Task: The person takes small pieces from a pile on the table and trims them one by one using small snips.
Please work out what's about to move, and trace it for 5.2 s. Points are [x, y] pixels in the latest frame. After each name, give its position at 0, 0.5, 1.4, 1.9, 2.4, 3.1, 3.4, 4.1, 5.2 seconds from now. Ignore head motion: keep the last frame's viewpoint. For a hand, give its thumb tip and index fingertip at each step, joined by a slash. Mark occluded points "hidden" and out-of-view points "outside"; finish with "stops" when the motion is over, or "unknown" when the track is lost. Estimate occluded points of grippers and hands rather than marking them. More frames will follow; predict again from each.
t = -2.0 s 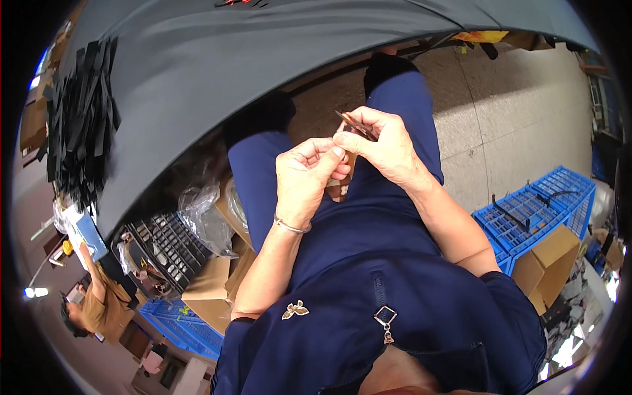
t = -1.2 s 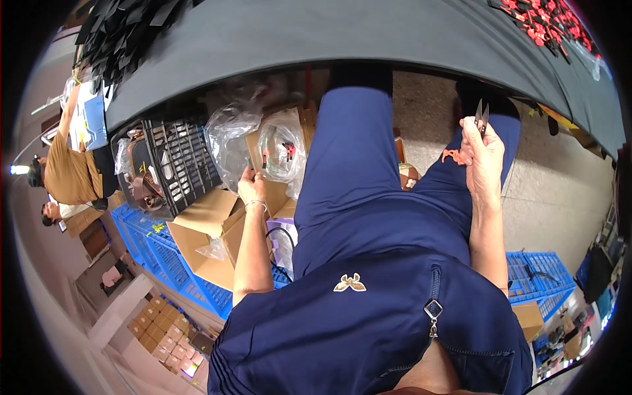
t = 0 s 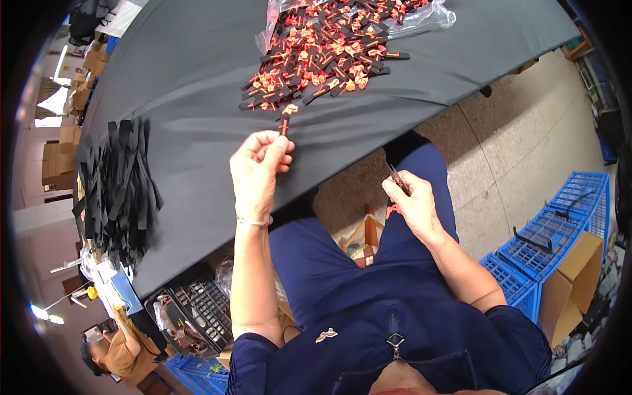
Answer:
small black thread snips: [398, 180] [382, 197] [402, 205] [389, 198] [385, 198] [395, 182] [398, 184] [397, 199] [393, 198]
black and red zipper pull: [286, 121] [359, 189] [366, 188] [369, 188] [370, 189] [375, 201] [373, 201] [376, 191] [378, 193]
left hand: [284, 139]/[283, 139] [341, 207]/[348, 202] [353, 203]/[362, 201] [362, 205]/[369, 199] [362, 204]/[369, 200] [375, 212]/[374, 201] [367, 205]/[375, 202] [367, 200]/[369, 197] [368, 198]/[370, 198]
right hand: [386, 183]/[388, 192] [384, 207]/[394, 184] [398, 217]/[395, 197] [390, 208]/[399, 190] [389, 204]/[397, 192] [379, 187]/[380, 172] [382, 186]/[383, 172] [396, 203]/[404, 195] [396, 202]/[403, 192]

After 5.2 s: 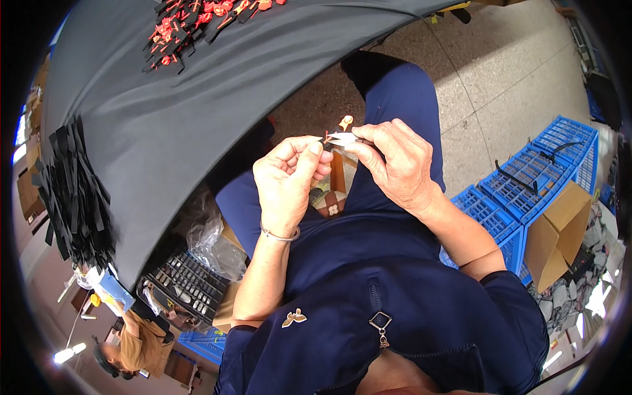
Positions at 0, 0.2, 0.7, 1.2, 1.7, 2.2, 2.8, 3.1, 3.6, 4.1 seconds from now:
small black thread snips: [351, 139] [351, 141] [353, 137] [371, 121] [355, 115] [360, 136] [364, 132] [366, 118] [340, 150] [344, 144]
black and red zipper pull: [336, 131] [338, 133] [280, 153] [233, 172] [255, 227] hidden hidden hidden hidden hidden
black and red zipper pull: hidden hidden hidden hidden hidden hidden [215, 35] [245, 69] [313, 133] [318, 137]
bunch of red thread scraps: hidden hidden hidden [371, 137] [351, 137] hidden hidden hidden hidden hidden
right hand: [355, 145]/[363, 132] [354, 145]/[362, 130] [358, 137]/[363, 126] [375, 128]/[373, 118] [361, 120]/[354, 111] [337, 146]/[348, 123] [344, 138]/[354, 125] [345, 135]/[359, 100] [339, 160]/[354, 139] [342, 152]/[357, 140]

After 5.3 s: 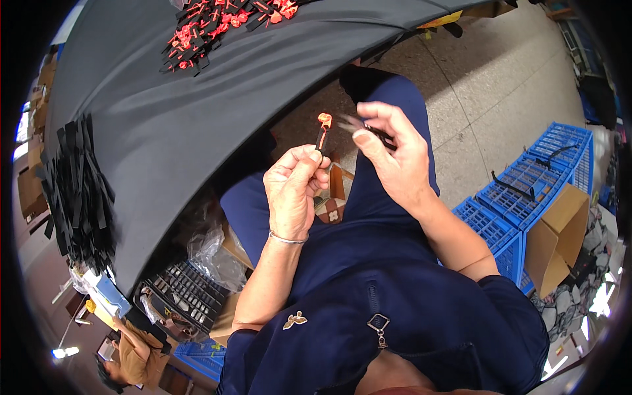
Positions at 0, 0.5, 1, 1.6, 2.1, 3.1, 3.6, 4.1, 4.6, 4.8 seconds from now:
small black thread snips: [367, 131] [351, 147] [353, 145] [353, 142] [354, 145] [356, 127] [362, 138] [367, 131] [343, 126] [328, 132]
black and red zipper pull: [323, 133] [325, 135] [330, 136] [334, 135] [337, 135] [255, 239] hidden hidden hidden hidden
black and red zipper pull: hidden hidden hidden hidden hidden hidden hidden [192, 61] [270, 110] [304, 128]
left hand: [314, 153]/[318, 151] [319, 152]/[319, 150] [320, 152]/[324, 151] [324, 152]/[324, 148] [329, 152]/[330, 149] [236, 265]/[230, 262] [184, 147]/[178, 129] [190, 68]/[186, 69] [252, 135]/[257, 125] [282, 150]/[289, 142]
right hand: [354, 135]/[361, 123] [350, 154]/[360, 140] [349, 155]/[362, 138] [352, 152]/[364, 136] [353, 150]/[363, 141] [356, 135]/[357, 125] [349, 140]/[352, 133] [354, 132]/[359, 127] [329, 136]/[343, 114] [325, 145]/[342, 119]

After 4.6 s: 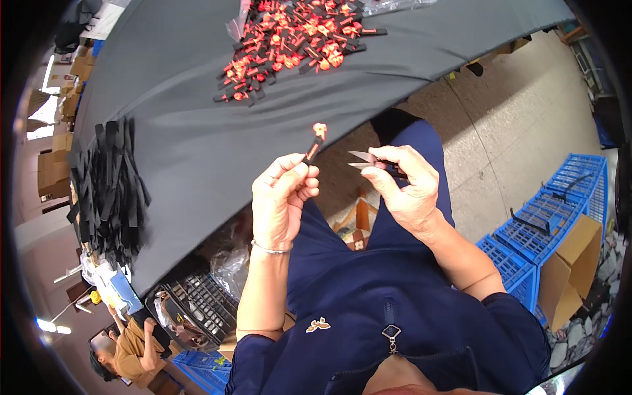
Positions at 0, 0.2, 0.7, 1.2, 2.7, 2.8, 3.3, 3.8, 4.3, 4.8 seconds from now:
small black thread snips: [376, 164] [364, 168] [372, 173] [380, 173] [381, 174] [385, 176] [387, 177] [386, 176] [385, 178] [381, 168]
black and red zipper pull: [315, 144] [344, 163] [353, 163] [363, 164] [369, 164] [371, 166] [373, 167] [375, 170] [377, 176] [372, 193]
left hand: [299, 164]/[303, 156] [324, 180]/[329, 174] [342, 180]/[347, 175] [348, 178]/[351, 176] [360, 180]/[363, 177] [361, 181]/[365, 178] [357, 181]/[363, 178] [358, 179]/[365, 178] [357, 181]/[365, 181] [366, 201]/[367, 193]
right hand: [364, 171]/[377, 153] [361, 178]/[376, 158] [370, 182]/[383, 167] [377, 181]/[392, 165] [377, 183]/[382, 174] [379, 183]/[381, 176] [385, 184]/[397, 173] [388, 184]/[399, 168] [390, 184]/[400, 169] [369, 175]/[366, 167]

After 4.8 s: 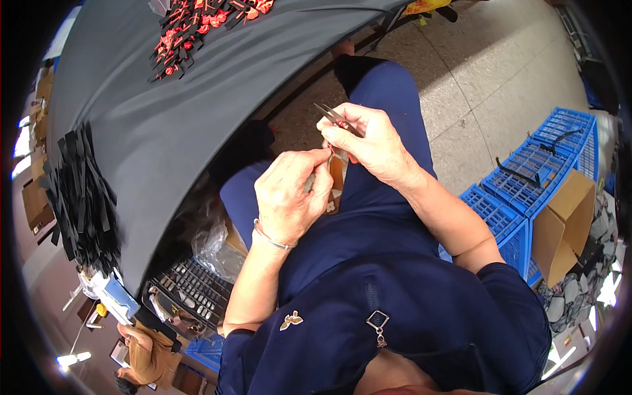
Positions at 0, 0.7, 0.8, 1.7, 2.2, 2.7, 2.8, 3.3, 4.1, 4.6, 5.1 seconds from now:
small black thread snips: [338, 120] [350, 148] [346, 145] [339, 129] [356, 121] [393, 120] [377, 111] [352, 134] [341, 139] [346, 135] [339, 142]
black and red zipper pull: [330, 150] [328, 132] [329, 129] [315, 134] [321, 127] [319, 130] [313, 129] [328, 129] [315, 128] [318, 135] [319, 138]
bunch of red thread scraps: hidden hidden hidden hidden hidden [345, 159] [354, 140] hidden hidden hidden hidden
left hand: [324, 161]/[323, 151] [321, 154]/[323, 143] [324, 155]/[324, 142] [306, 146]/[310, 136] [312, 146]/[318, 138] [315, 146]/[315, 139] [311, 145]/[314, 139] [324, 145]/[326, 138] [305, 145]/[312, 139] [310, 153]/[316, 146] [315, 152]/[321, 144]
right hand: [324, 130]/[321, 122] [335, 152]/[338, 140] [337, 146]/[339, 138] [342, 138]/[347, 120] [341, 134]/[348, 123] [358, 128]/[361, 137] [355, 122]/[360, 127] [342, 138]/[343, 131] [345, 148]/[350, 125] [346, 145]/[354, 133] [346, 149]/[351, 133]

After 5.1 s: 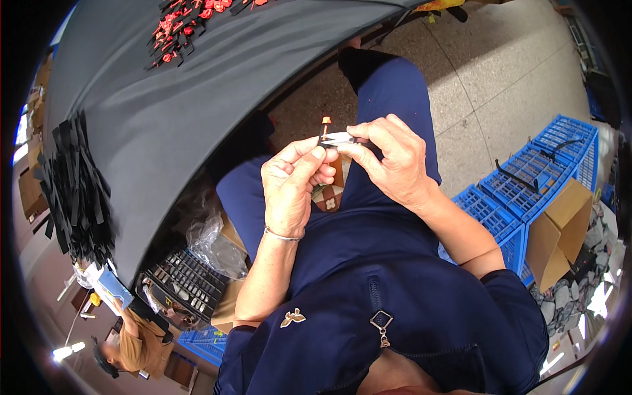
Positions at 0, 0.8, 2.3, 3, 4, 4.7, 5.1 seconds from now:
small black thread snips: [345, 139] [357, 117] [357, 129] [326, 103] [332, 117] [333, 125] [335, 128]
black and red zipper pull: [324, 134] [244, 172] hidden hidden hidden hidden hidden
black and red zipper pull: hidden hidden [181, 63] [216, 101] [298, 124] [306, 128] [311, 130]
left hand: [319, 149]/[325, 140] [243, 194]/[242, 183] [190, 59]/[176, 64] [206, 127]/[216, 114] [286, 145]/[295, 141] [290, 143]/[298, 144] [293, 142]/[301, 143]
right hand: [351, 146]/[358, 130] [351, 126]/[355, 115] [336, 137]/[344, 124] [315, 115]/[319, 90] [328, 128]/[340, 110] [335, 136]/[345, 116] [336, 138]/[342, 119]

